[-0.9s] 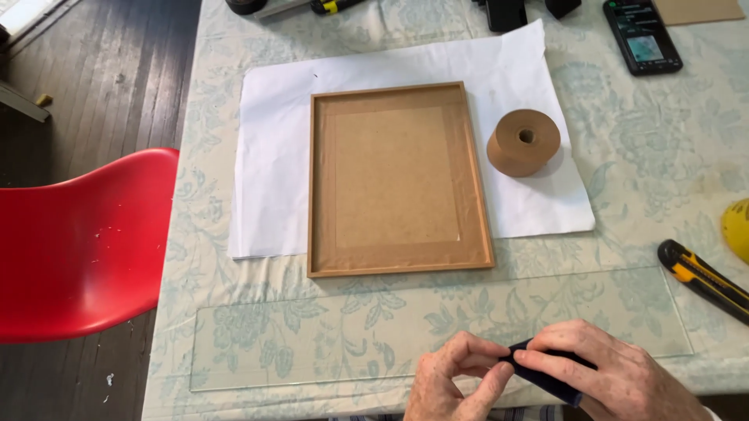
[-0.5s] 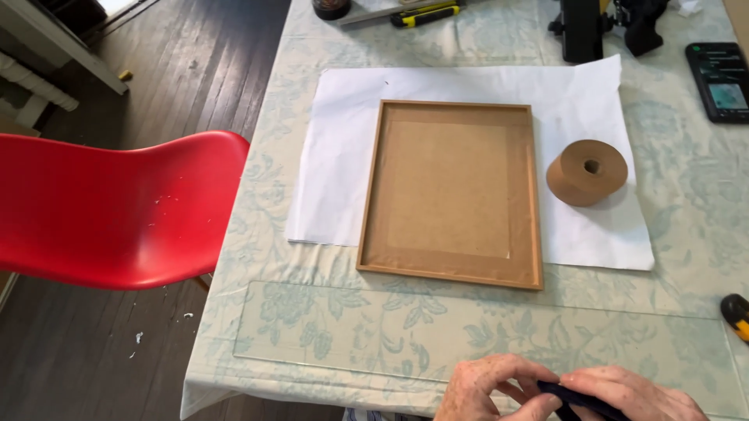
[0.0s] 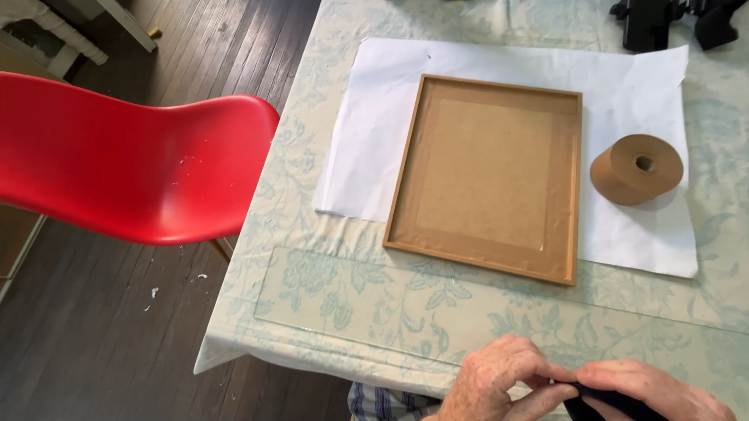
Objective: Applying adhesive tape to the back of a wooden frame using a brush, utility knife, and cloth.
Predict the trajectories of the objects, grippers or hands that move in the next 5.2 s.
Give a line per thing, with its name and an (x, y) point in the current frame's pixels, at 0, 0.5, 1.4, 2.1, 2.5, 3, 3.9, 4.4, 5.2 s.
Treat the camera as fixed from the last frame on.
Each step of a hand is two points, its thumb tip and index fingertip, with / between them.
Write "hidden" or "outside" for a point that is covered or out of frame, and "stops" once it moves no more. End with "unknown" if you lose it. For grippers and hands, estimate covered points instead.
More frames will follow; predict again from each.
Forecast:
wooden picture frame with brown backing: (488, 175) (488, 175) (510, 128) (496, 114) (477, 163) (464, 186) (470, 182) stops
dark navy cloth: (611, 405) (652, 303) (583, 46) (540, 338) (524, 313) (547, 327) (562, 121) (572, 123) (716, 345)
left hand: (576, 388)/(567, 377) (484, 318)/(492, 293) (494, 290)/(467, 247) outside (499, 66)/(496, 56) (486, 114)/(485, 83) (448, 151)/(431, 78) (449, 149)/(430, 79) (541, 139)/(549, 123)
right hand: (580, 400)/(573, 382) (603, 253)/(638, 290) (515, 4)/outside (533, 267)/(482, 258) (518, 256)/(472, 257) (540, 289)/(506, 293) (560, 100)/(554, 91) (561, 108)/(559, 96) (684, 302)/(691, 292)

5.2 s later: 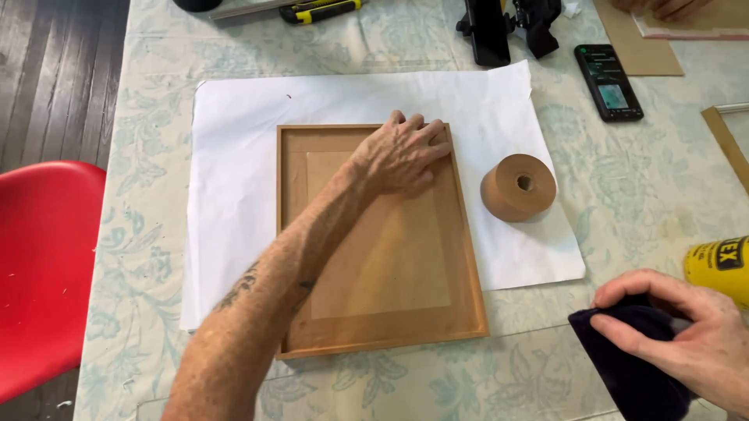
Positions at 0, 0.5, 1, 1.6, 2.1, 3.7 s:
dark navy cloth: (634, 360) (590, 316) (322, 150) (305, 148) (321, 151) (711, 309)
left hand: (430, 169)/(433, 150) (410, 195)/(424, 176) (282, 210)/(265, 174) (274, 216)/(266, 170) (275, 215)/(270, 171) (493, 324)/(570, 252)
right hand: (599, 322)/(601, 311) (570, 286)/(569, 266) (299, 133)/(298, 112) (300, 152)/(287, 148) (313, 157)/(302, 155) (712, 291)/outside

